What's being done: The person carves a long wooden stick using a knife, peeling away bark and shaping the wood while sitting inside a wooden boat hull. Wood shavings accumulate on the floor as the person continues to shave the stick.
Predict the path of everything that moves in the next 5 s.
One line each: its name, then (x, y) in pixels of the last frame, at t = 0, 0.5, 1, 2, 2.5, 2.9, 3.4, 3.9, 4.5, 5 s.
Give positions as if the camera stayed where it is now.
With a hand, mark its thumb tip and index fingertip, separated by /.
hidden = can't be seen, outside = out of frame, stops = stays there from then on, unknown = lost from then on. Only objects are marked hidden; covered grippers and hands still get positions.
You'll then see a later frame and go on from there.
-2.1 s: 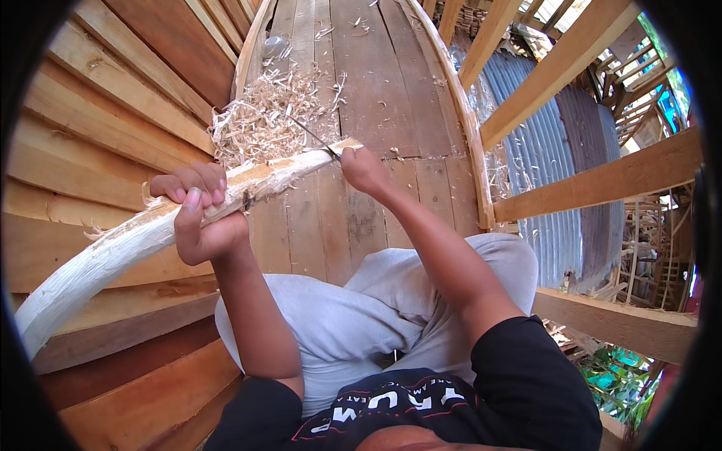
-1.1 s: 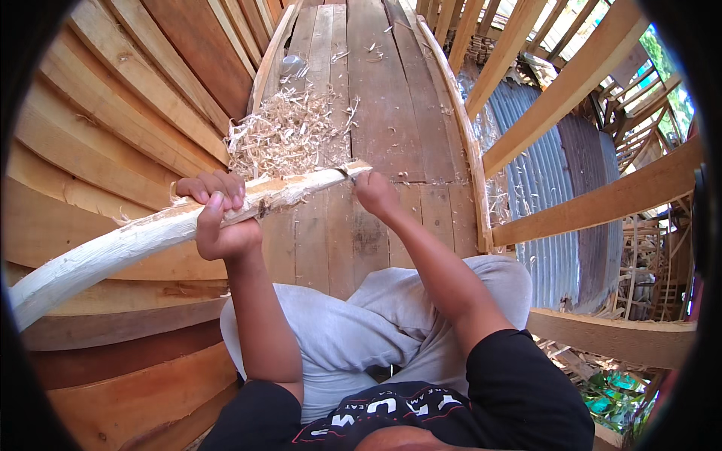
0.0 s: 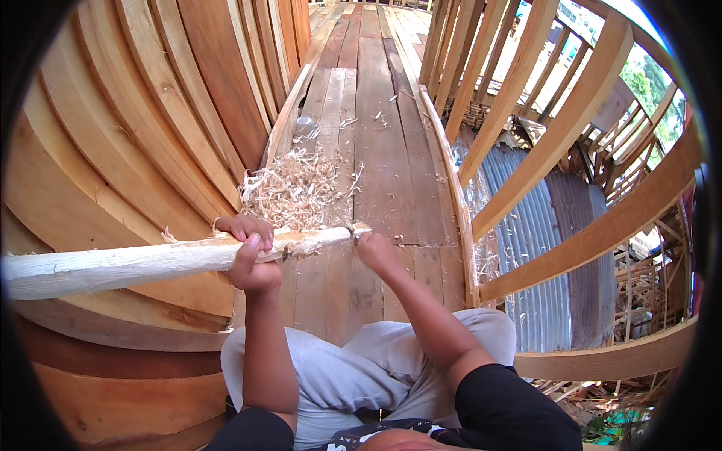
long peeled wooden stick: (203, 255) (213, 258) (212, 256) (220, 255) (220, 248) (213, 251) (223, 247) (221, 252) (221, 260) (222, 264)
knife: (351, 231) (344, 234) (344, 234) (325, 238) (343, 231) (321, 236) (352, 230) (322, 237) (303, 240) (320, 233)
left hand: (255, 240)/(237, 234) (251, 242)/(234, 238) (238, 240)/(225, 236) (239, 243)/(225, 239) (235, 239)/(222, 235) (227, 240)/(215, 239) (240, 238)/(228, 233) (238, 245)/(225, 238) (239, 258)/(223, 247) (244, 269)/(228, 254)
right hand: (363, 229)/(364, 245) (359, 234)/(361, 247) (359, 233)/(361, 250) (348, 236)/(351, 251) (362, 234)/(361, 250) (345, 239)/(346, 256) (369, 230)/(369, 248) (348, 237)/(350, 254) (330, 245)/(332, 258) (349, 235)/(354, 249)

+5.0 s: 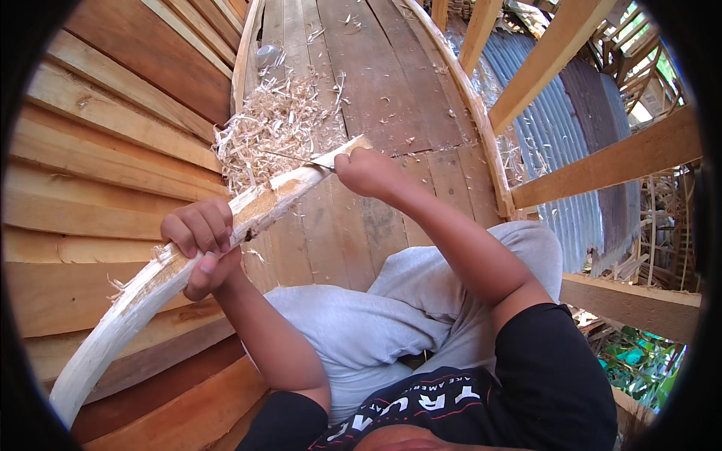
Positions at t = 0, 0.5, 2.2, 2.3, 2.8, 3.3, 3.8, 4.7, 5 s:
long peeled wooden stick: (184, 262) (159, 221) (201, 255) (199, 258) (182, 258) (183, 252) (178, 268) (178, 257) (178, 250)
knife: (310, 162) (325, 133) (369, 143) (352, 147) (302, 162) (334, 149) (299, 159) (320, 149) (336, 149)
left hand: (209, 257)/(188, 245) (180, 192)/(173, 184) (252, 256)/(235, 246) (249, 258)/(232, 248) (211, 247)/(206, 242) (220, 238)/(214, 233) (220, 250)/(214, 245) (213, 240)/(209, 234) (211, 236)/(207, 232)
right hand: (345, 156)/(356, 169) (349, 141)/(360, 161) (380, 143)/(384, 154) (369, 146)/(373, 158) (345, 155)/(352, 172) (354, 148)/(358, 166) (348, 148)/(353, 166) (352, 150)/(359, 169) (362, 143)/(368, 164)

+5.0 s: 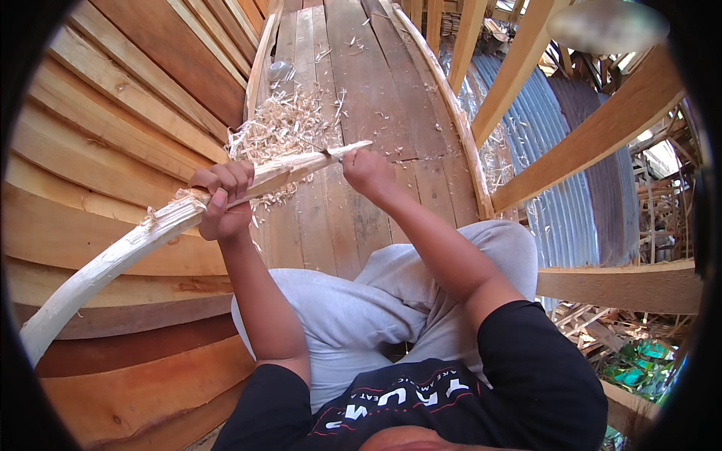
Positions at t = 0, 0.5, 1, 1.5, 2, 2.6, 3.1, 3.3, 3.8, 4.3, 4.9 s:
long peeled wooden stick: (192, 207) (191, 215) (194, 217) (197, 208) (190, 207) (193, 213) (194, 212) (195, 212) (195, 203) (198, 203) (206, 199)
knife: (328, 154) (313, 152) (288, 164) (360, 148) (326, 158) (330, 159) (360, 148) (313, 158) (366, 144) (312, 155) (325, 158)
right hand: (349, 150)/(356, 169) (338, 152)/(345, 176) (333, 159)/(340, 177) (368, 150)/(374, 164) (349, 152)/(356, 171) (354, 153)/(360, 171) (371, 145)/(376, 162) (351, 150)/(358, 170) (369, 144)/(375, 162) (351, 149)/(357, 170) (352, 149)/(359, 169)

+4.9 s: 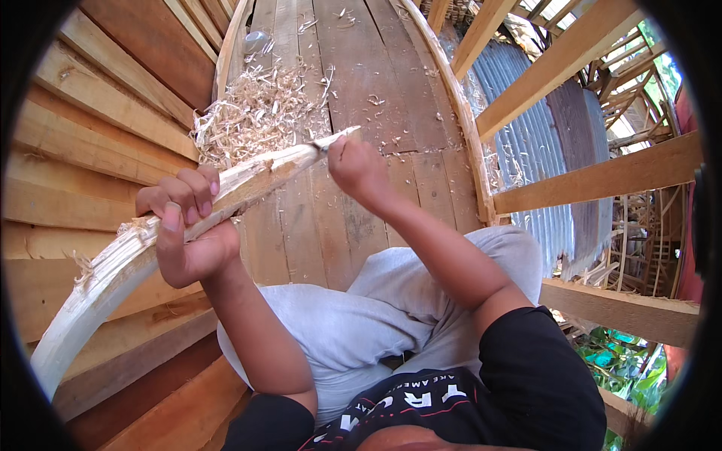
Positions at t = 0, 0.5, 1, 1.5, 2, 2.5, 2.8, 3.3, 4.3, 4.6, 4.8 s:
long peeled wooden stick: (175, 228) (168, 228) (171, 229) (160, 246) (134, 222) (117, 228) (117, 282) (132, 257) (143, 246) (148, 242) (150, 240)
knife: (317, 147) (348, 138) (309, 140) (368, 132) (385, 109) (395, 118) (409, 113) (398, 121) (410, 123) stops
left hand: (172, 216)/(172, 222) (173, 215)/(172, 218) (166, 202)/(168, 209) (202, 223)/(191, 212) (201, 164)/(195, 160) (166, 204)/(148, 155) (127, 250)/(94, 217) (119, 231)/(97, 213) (128, 221)/(108, 208) stops
right hand: (352, 138)/(356, 160) (367, 137)/(370, 156) (341, 141)/(346, 164) (385, 133)/(389, 146) (386, 109)/(389, 128) (407, 138)/(412, 138) (411, 138)/(412, 135) (407, 135)/(408, 131) (422, 127)/(420, 140) (420, 126)/(423, 144) (419, 128)/(423, 146)

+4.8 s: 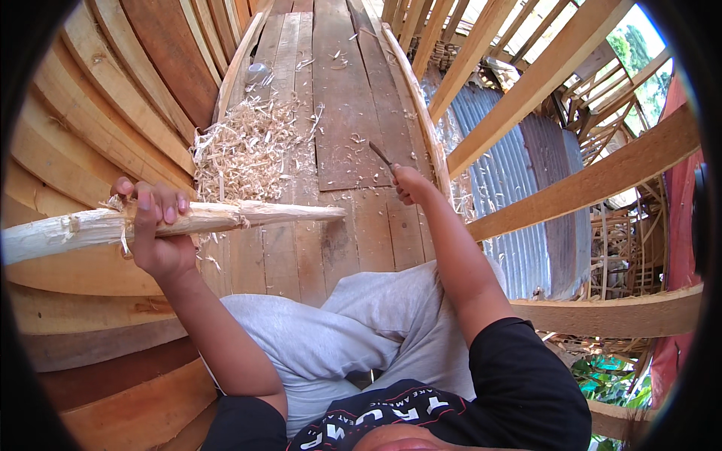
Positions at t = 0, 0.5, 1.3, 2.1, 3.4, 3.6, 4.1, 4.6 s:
long peeled wooden stick: (158, 220) (154, 220) (148, 232) (140, 290) (153, 328) (156, 325) (158, 311) (159, 294)
knife: (382, 157) (381, 147) (377, 168) (357, 206) (346, 213) (352, 218) (422, 166) (381, 170)
left hand: (143, 195)/(130, 184) (145, 196)/(129, 186) (135, 211)/(118, 197) (93, 296)/(65, 272) (72, 379)/(53, 367) (73, 383)/(53, 367) (74, 374)/(56, 362) (80, 326)/(60, 312)
right hand: (393, 165)/(396, 181) (390, 162)/(393, 164) (372, 180)/(378, 184) (366, 223)/(367, 228) (351, 237)/(351, 244) (356, 250)/(358, 253) (406, 186)/(405, 184) (381, 196)/(384, 194)

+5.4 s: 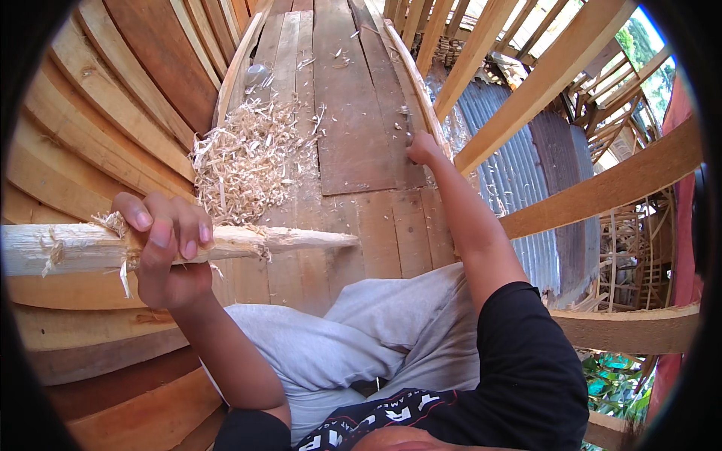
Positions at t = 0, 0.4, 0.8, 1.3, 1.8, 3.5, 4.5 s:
long peeled wooden stick: (175, 245) (169, 244) (156, 238) (145, 241) (150, 233) (138, 310) (137, 313)
knife: (408, 126) (382, 144) (338, 147) (324, 142) (369, 95) (337, 141) (322, 222)
left hand: (159, 228)/(143, 216) (156, 224)/(142, 212) (150, 220)/(136, 211) (148, 218)/(133, 215) (149, 223)/(132, 215) (88, 334)/(73, 324) (90, 347)/(73, 328)
right hand: (415, 149)/(416, 151) (393, 161)/(397, 162) (353, 160)/(355, 155) (334, 151)/(335, 145) (370, 108)/(376, 108) (366, 141)/(353, 136) (343, 205)/(335, 200)

